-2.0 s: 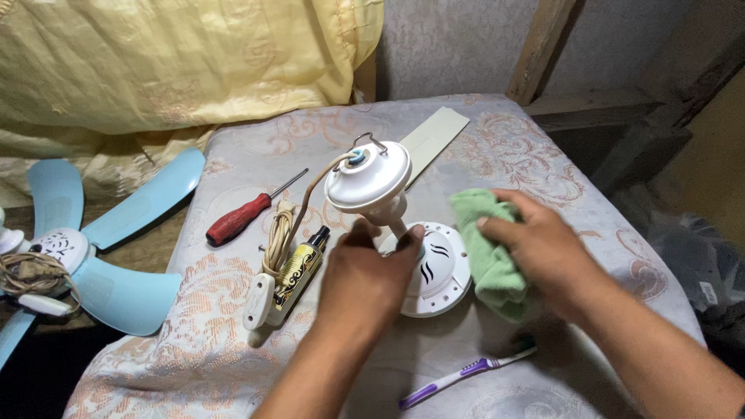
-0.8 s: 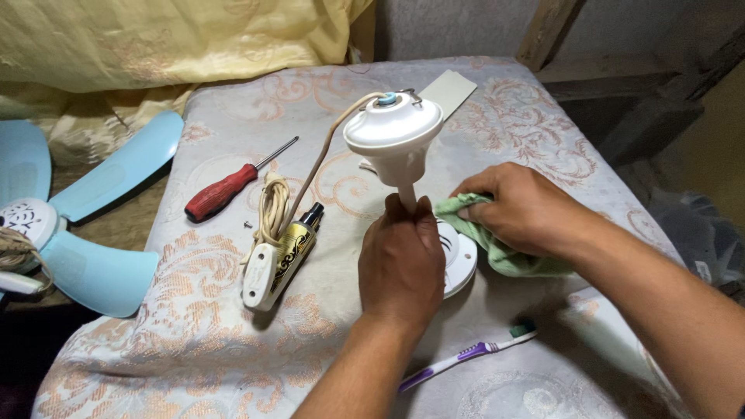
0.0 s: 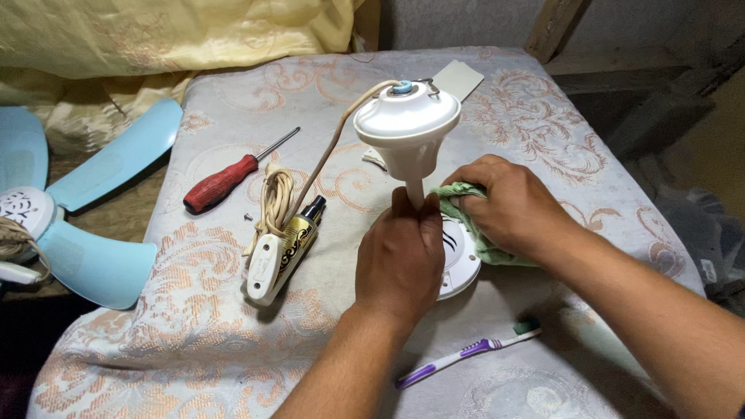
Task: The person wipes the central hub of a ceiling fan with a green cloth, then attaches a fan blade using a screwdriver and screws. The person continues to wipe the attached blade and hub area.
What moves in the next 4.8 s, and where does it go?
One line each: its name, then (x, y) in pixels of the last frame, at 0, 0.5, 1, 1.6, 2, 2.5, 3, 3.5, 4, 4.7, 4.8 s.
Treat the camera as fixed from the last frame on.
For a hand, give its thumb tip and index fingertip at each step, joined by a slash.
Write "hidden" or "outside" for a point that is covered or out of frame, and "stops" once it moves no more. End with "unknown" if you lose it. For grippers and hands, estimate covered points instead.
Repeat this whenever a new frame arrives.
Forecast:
white ceiling fan body: (414, 184) (415, 186) (414, 184) (408, 184) (406, 182) (410, 179) (408, 174) (396, 168) (405, 185) stops
green cloth: (478, 228) (510, 253) (481, 229) (472, 238) (476, 262) (486, 232) (474, 255) (499, 246) (478, 229) (503, 270) (502, 265)
left hand: (431, 204)/(424, 217) (435, 202)/(430, 208) (432, 202)/(430, 212) (433, 197)/(434, 205) (426, 192)/(424, 206) (431, 191)/(427, 208) (428, 183)/(438, 201) (430, 167)/(420, 205) (435, 198)/(427, 226) (442, 197)/(447, 180) (436, 194)/(430, 217)
right hand: (462, 202)/(448, 191) (494, 230)/(480, 219) (460, 199)/(453, 190) (437, 195)/(437, 197) (450, 252)/(456, 225) (470, 194)/(478, 184) (467, 250)/(463, 220) (482, 202)/(485, 186) (452, 185)/(455, 180) (482, 240)/(478, 218) (490, 235)/(486, 218)

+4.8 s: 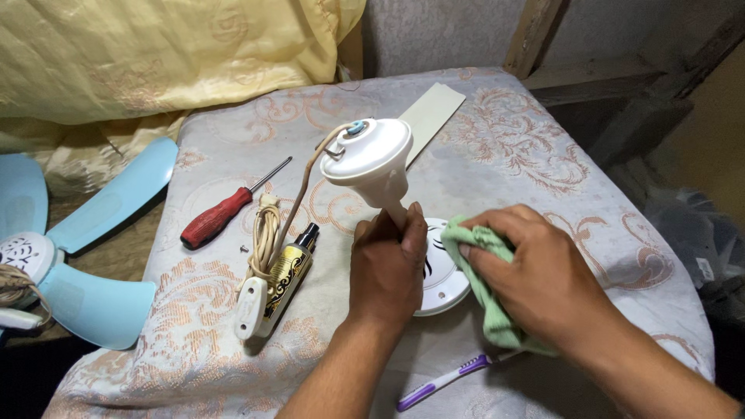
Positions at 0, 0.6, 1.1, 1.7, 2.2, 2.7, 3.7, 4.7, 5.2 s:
white ceiling fan body: (393, 208) (395, 208) (391, 201) (391, 201) (390, 192) (390, 195) (399, 201) (409, 200) (408, 207)
green cloth: (488, 283) (459, 232) (464, 270) (452, 250) (453, 255) (471, 275) (511, 246) (501, 242) (496, 245)
left hand: (418, 218)/(416, 239) (422, 215)/(416, 232) (416, 200)/(410, 223) (419, 207)/(409, 231) (416, 195)/(410, 247) (412, 192)/(405, 229) (420, 205)/(409, 225) (431, 213)/(417, 233) (431, 217)/(420, 244)
right hand: (473, 254)/(469, 237) (419, 211)/(415, 198) (438, 235)/(441, 220) (441, 222)/(436, 201) (446, 238)/(448, 231) (459, 263)/(458, 236) (462, 227)/(462, 205) (458, 237)/(458, 220) (459, 230)/(462, 223)

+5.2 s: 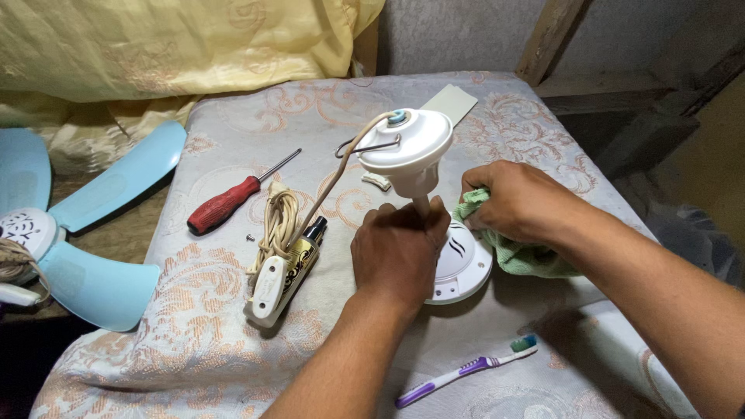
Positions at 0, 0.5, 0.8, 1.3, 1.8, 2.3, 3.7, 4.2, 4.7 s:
white ceiling fan body: (420, 200) (414, 196) (414, 190) (406, 190) (403, 198) (409, 192) (407, 183) stops
green cloth: (506, 242) (503, 249) (519, 245) (514, 251) (471, 244) (481, 227) (477, 244) (449, 270) (485, 237)
left hand: (444, 211)/(430, 237) (435, 202)/(424, 227) (435, 194)/(421, 222) (438, 178)/(404, 205) (432, 209)/(426, 216) (432, 194)/(414, 213) (430, 189)/(412, 207) (426, 185)/(410, 205) (427, 183)/(409, 198)
right hand: (469, 226)/(473, 219) (473, 215)/(482, 210) (500, 205)/(507, 199) (489, 215)/(494, 199) (456, 209)/(452, 187) (455, 187)/(456, 176) (468, 206)/(449, 188) (461, 284)/(428, 264) (472, 208)/(467, 195)

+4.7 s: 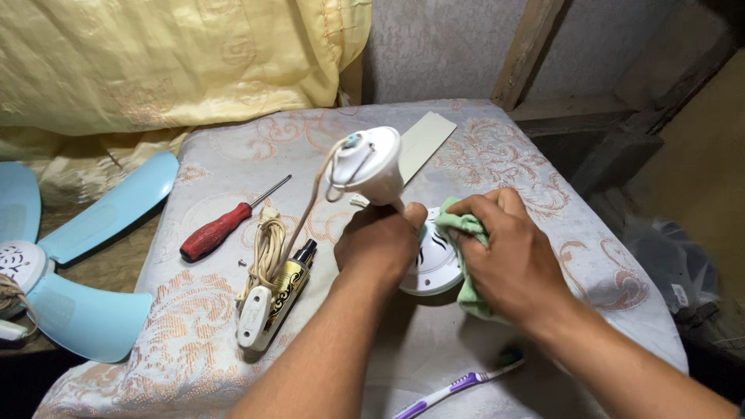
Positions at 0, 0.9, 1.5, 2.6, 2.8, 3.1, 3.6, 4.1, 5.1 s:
white ceiling fan body: (393, 204) (367, 218) (373, 214) (380, 221) (382, 222) (380, 227) (385, 229) stops
green cloth: (469, 258) (469, 238) (466, 286) (452, 248) (473, 256) (488, 268) (445, 250) (460, 253) (451, 252)
left hand: (413, 208)/(397, 222) (389, 225)/(388, 234) (389, 219)/(385, 239) (400, 224)/(400, 246) (401, 220)/(396, 236) (402, 225)/(396, 239) (403, 230)/(401, 242) (408, 232)/(402, 240) (405, 228)/(402, 246)
right hand: (455, 232)/(451, 219) (448, 198)/(448, 183) (429, 243)/(433, 236) (421, 223)/(404, 205) (440, 228)/(421, 213) (455, 245)/(442, 235) (418, 230)/(392, 211) (432, 231)/(416, 211) (413, 231)/(385, 211)

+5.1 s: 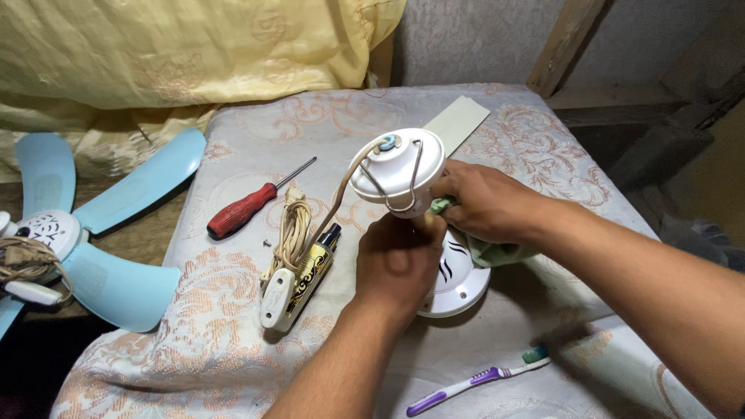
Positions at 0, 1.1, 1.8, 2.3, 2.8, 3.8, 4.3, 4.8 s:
green cloth: (480, 242) (538, 299) (514, 282) (510, 263) (505, 270) (481, 281) (466, 254) (482, 284)
left hand: (436, 214)/(429, 233) (435, 209)/(425, 224) (433, 213)/(427, 230) (432, 213)/(432, 237) (435, 215)/(430, 230) (429, 214)/(424, 236) (434, 220)/(430, 232) (435, 203)/(414, 224)
right hand: (442, 218)/(413, 196) (520, 257)/(503, 238) (474, 248)/(483, 226) (463, 227)/(469, 231) (469, 227)/(475, 227) (453, 248)/(463, 232) (431, 210)/(428, 187) (456, 251)/(455, 240)

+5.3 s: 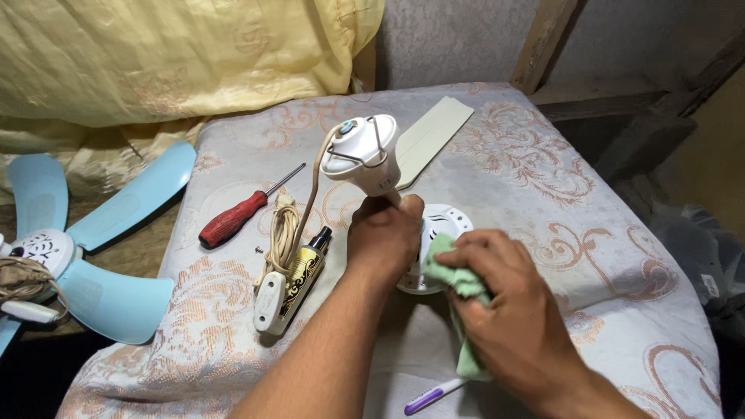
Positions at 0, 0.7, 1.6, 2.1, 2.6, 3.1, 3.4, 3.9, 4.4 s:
green cloth: (459, 291) (458, 272) (466, 262) (467, 248) (465, 282) (477, 261) (461, 255) (441, 297) (508, 253)
left hand: (413, 200)/(407, 219) (417, 192)/(399, 206) (411, 202)/(410, 217) (412, 209)/(411, 230) (413, 206)/(402, 222) (423, 219)/(410, 213) (426, 205)/(403, 212) (425, 199)/(401, 207) (420, 209)/(402, 212)
right hand: (460, 292)/(441, 268) (451, 260)/(442, 242) (454, 232)/(449, 217) (441, 206)/(443, 191) (442, 267)/(440, 242) (454, 227)/(453, 210) (439, 223)/(441, 210) (424, 291)/(419, 266) (524, 207)/(518, 206)

